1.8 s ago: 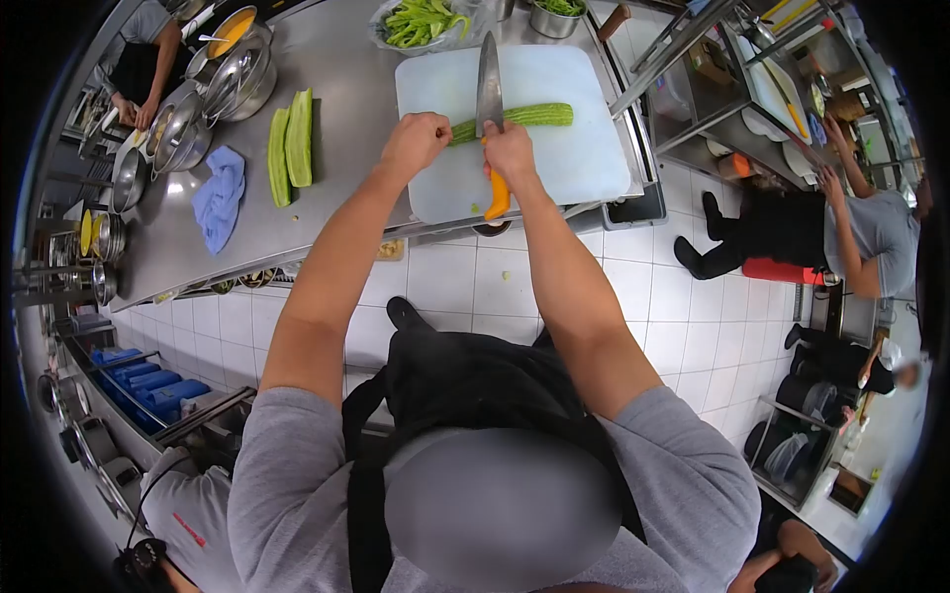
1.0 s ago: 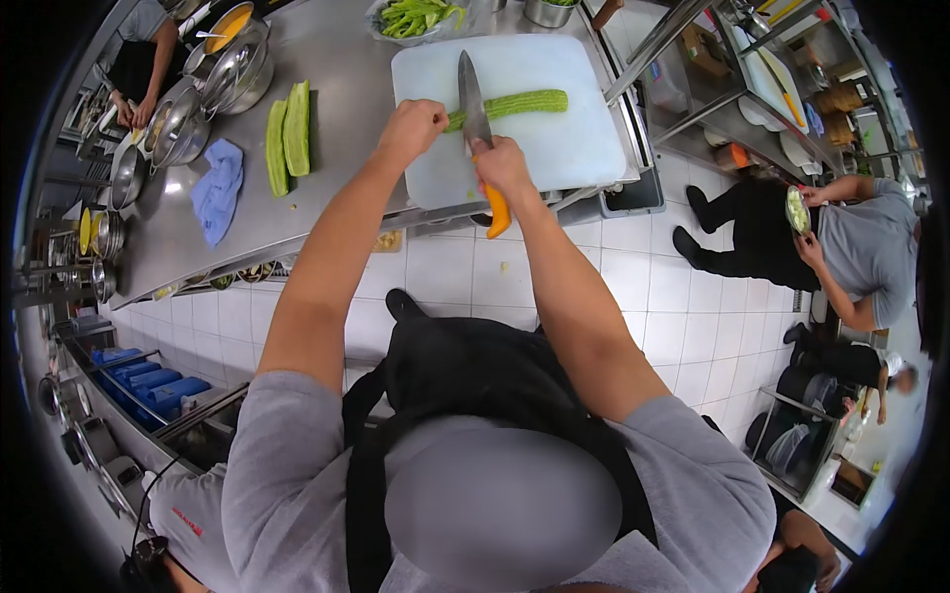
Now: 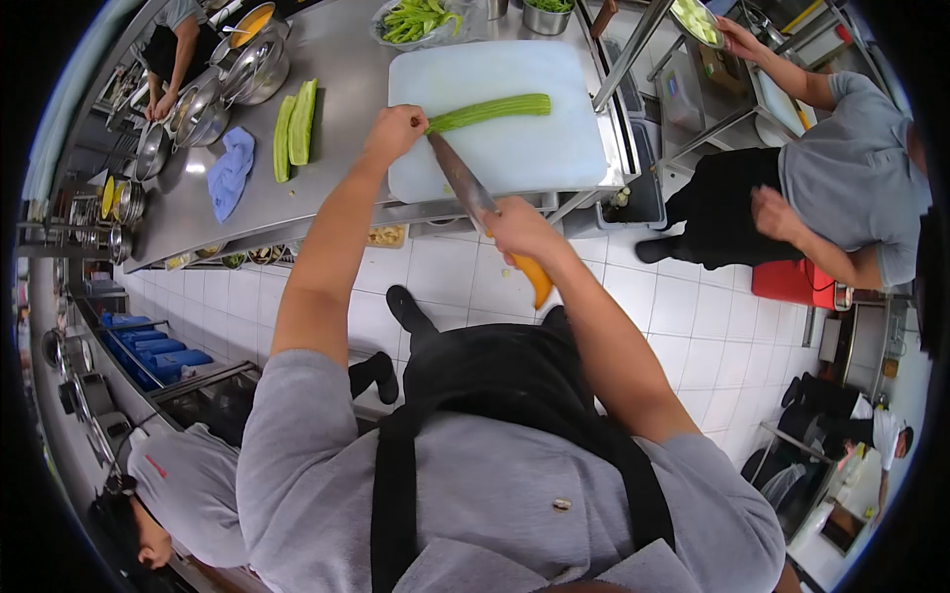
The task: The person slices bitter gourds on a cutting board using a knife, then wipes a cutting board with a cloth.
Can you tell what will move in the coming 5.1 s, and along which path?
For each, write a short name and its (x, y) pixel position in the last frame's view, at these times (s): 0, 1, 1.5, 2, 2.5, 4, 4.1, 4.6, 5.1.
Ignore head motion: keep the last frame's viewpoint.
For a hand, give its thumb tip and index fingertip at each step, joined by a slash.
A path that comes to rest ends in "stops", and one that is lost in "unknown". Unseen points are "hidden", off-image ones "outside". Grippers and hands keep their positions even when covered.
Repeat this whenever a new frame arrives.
chef's knife with orange handle: (478, 205) (492, 138) (475, 116) (470, 136) (478, 186) (569, 218) (565, 214) (568, 227) (566, 229)
left hand: (423, 125)/(423, 122) (435, 119)/(434, 113) (439, 121)/(438, 116) (439, 121)/(439, 118) (438, 120)/(436, 118) (404, 16)/(399, 9) (401, 3)/outside (451, 133)/(453, 111) (462, 126)/(460, 106)
right hand: (484, 206)/(494, 227) (487, 156)/(487, 177) (474, 117)/(474, 133) (469, 137)/(470, 154) (482, 187)/(488, 207) (563, 265)/(567, 263) (554, 260)/(559, 258) (560, 272)/(564, 276) (559, 273)/(565, 272)

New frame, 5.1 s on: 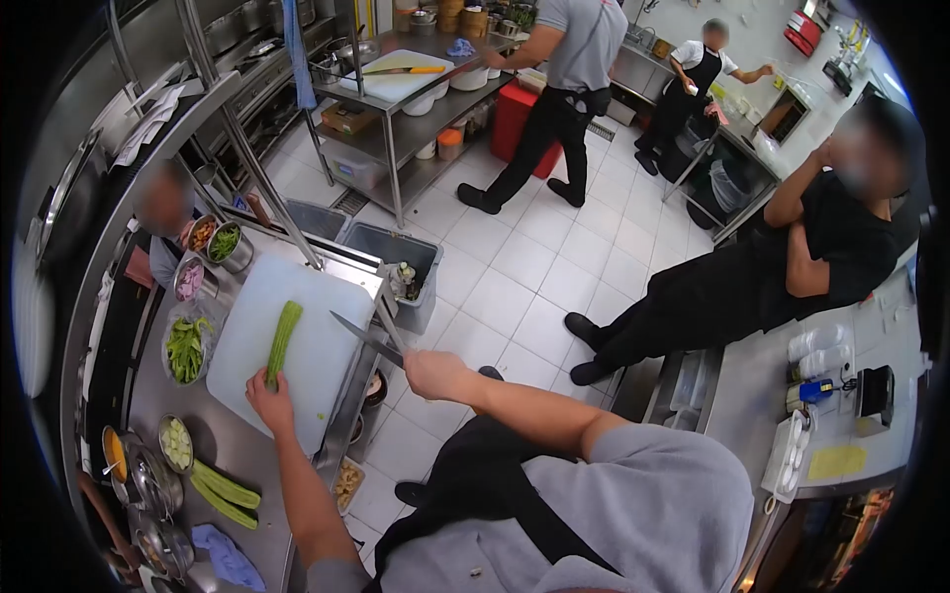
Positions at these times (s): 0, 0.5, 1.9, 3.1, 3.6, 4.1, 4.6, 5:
chef's knife with orange handle: (383, 348) (340, 320) (311, 378) (283, 348) (302, 365) (373, 338) (281, 335) (282, 340)
left hand: (280, 375)/(265, 368) (271, 388)/(263, 382) (272, 383)/(266, 379) (276, 376)/(269, 372) (274, 371)/(269, 368) (272, 375)/(261, 365) (217, 340)/(211, 337) (272, 361)/(267, 357)
right hand: (412, 369)/(416, 363) (350, 331)/(363, 334) (313, 377)/(332, 382) (283, 350)/(300, 357) (304, 365)/(322, 373) (395, 344)/(409, 342) (287, 339)/(302, 347) (287, 341)/(304, 351)

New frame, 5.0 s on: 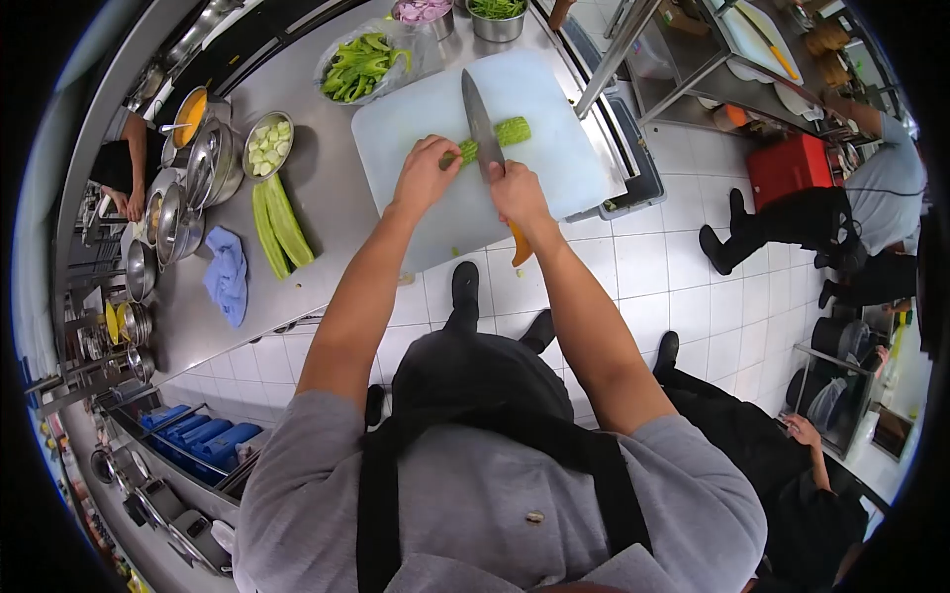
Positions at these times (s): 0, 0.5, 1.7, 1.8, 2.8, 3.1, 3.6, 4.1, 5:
chef's knife with orange handle: (490, 154) (504, 221) (497, 150) (498, 157) (535, 150) (510, 136) (522, 209) (597, 221) (530, 181)
bitter gourd half: (490, 139) (499, 138) (500, 136) (502, 136) (495, 138) (503, 137) (506, 136) stops
left hand: (456, 160)/(454, 152) (459, 162)/(455, 155) (474, 158)/(471, 145) (474, 157)/(471, 145) (443, 111)/(441, 95) (478, 150)/(477, 140) (478, 151)/(476, 140) (430, 107)/(420, 93) (498, 150)/(494, 139)
right hand: (495, 161)/(499, 183) (514, 225)/(520, 247) (503, 159)/(509, 181) (505, 168)/(512, 189) (541, 163)/(547, 178) (514, 141)/(517, 159) (534, 221)/(541, 242) (604, 243)/(611, 254) (540, 190)/(549, 212)

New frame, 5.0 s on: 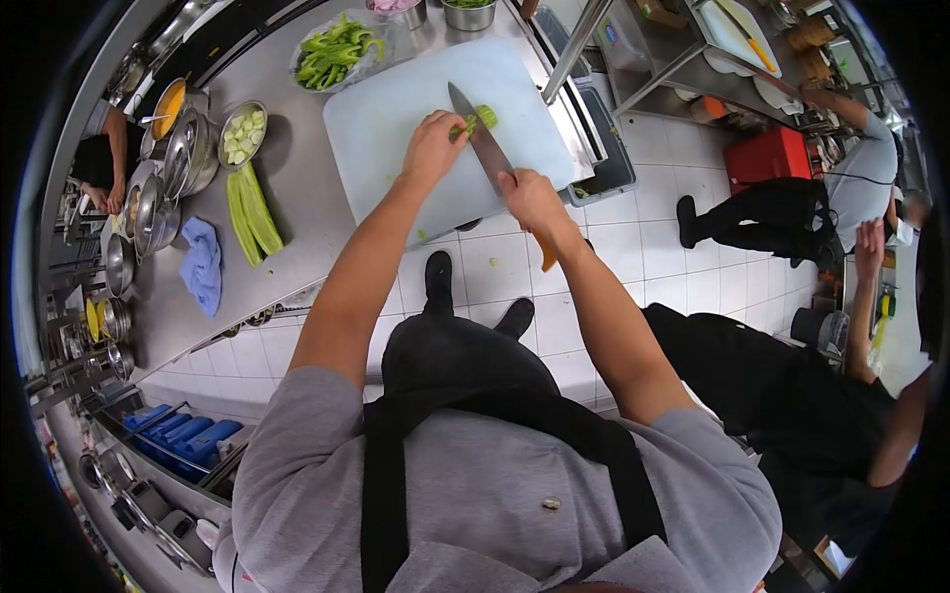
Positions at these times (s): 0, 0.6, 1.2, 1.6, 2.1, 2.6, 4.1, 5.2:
chef's knife with orange handle: (494, 163) (565, 214) (496, 119) (507, 188) (566, 213) (505, 110) (469, 181) (439, 160)
bitter gourd half: (478, 120) (477, 124) (473, 123) (481, 120) (481, 124) (483, 119) (446, 109) hidden
left hand: (464, 134)/(460, 124) (393, 63)/(389, 48) (468, 128)/(467, 116) (467, 131)/(464, 120) (412, 100)/(410, 85) (481, 128)/(477, 118) (473, 106)/(441, 86) (373, 42)/(370, 33)
right hand: (504, 172)/(514, 194) (571, 235)/(580, 247) (501, 126)/(505, 148) (520, 199)/(527, 220) (574, 231)/(582, 245) (509, 116)/(513, 136) (475, 190)/(477, 214) (444, 182)/(454, 191)

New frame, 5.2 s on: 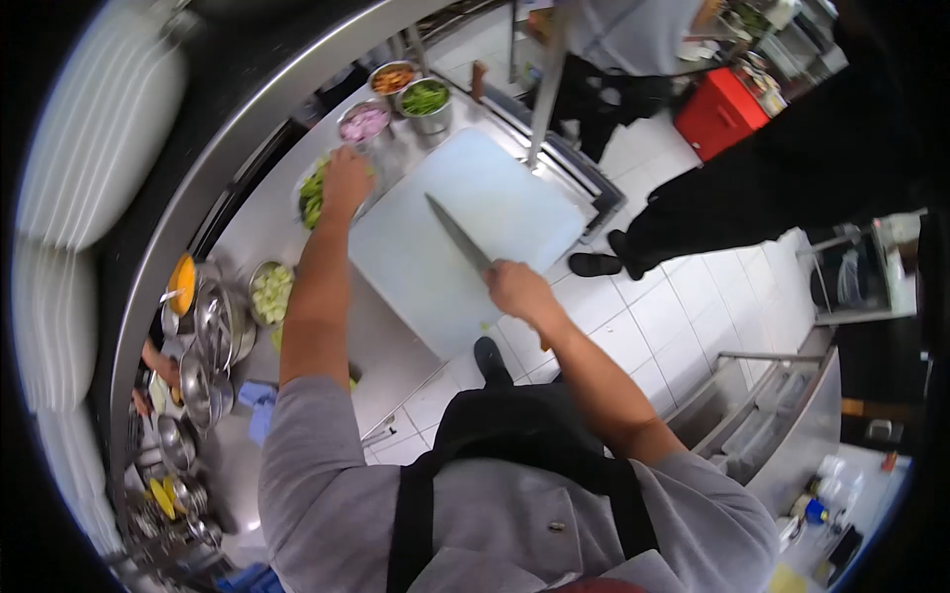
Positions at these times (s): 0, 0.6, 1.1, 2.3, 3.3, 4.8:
chef's knife with orange handle: (475, 256) (486, 257) (480, 267) (482, 265) (493, 284) (572, 302)
bitter gourd half: (321, 357) (321, 357) (321, 357) (321, 357) (314, 355) (454, 234)
left hand: (367, 172)/(360, 165) (298, 172)/(285, 165) (305, 158)/(301, 154) (285, 152)/(287, 156) (323, 368)/(310, 380) (442, 280)/(426, 265)
right hand: (489, 273)/(498, 277) (504, 284)/(506, 284) (492, 284)/(503, 291) (493, 284)/(507, 286) (507, 298)/(515, 300) (591, 325)/(594, 324)

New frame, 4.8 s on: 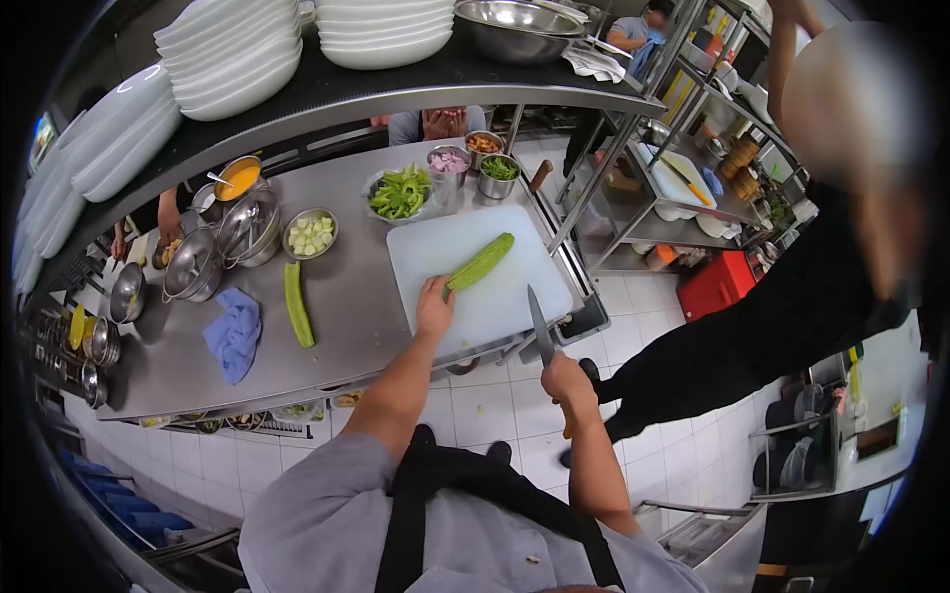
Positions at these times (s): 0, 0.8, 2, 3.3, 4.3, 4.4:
chef's knife with orange handle: (545, 344) (565, 334) (565, 352) (469, 266) (481, 307) (468, 298)
right hand: (553, 365)/(555, 370) (575, 363)/(576, 358) (571, 367)/(576, 369) (471, 272)/(473, 282) (491, 314)/(497, 329) (477, 304)/(481, 318)

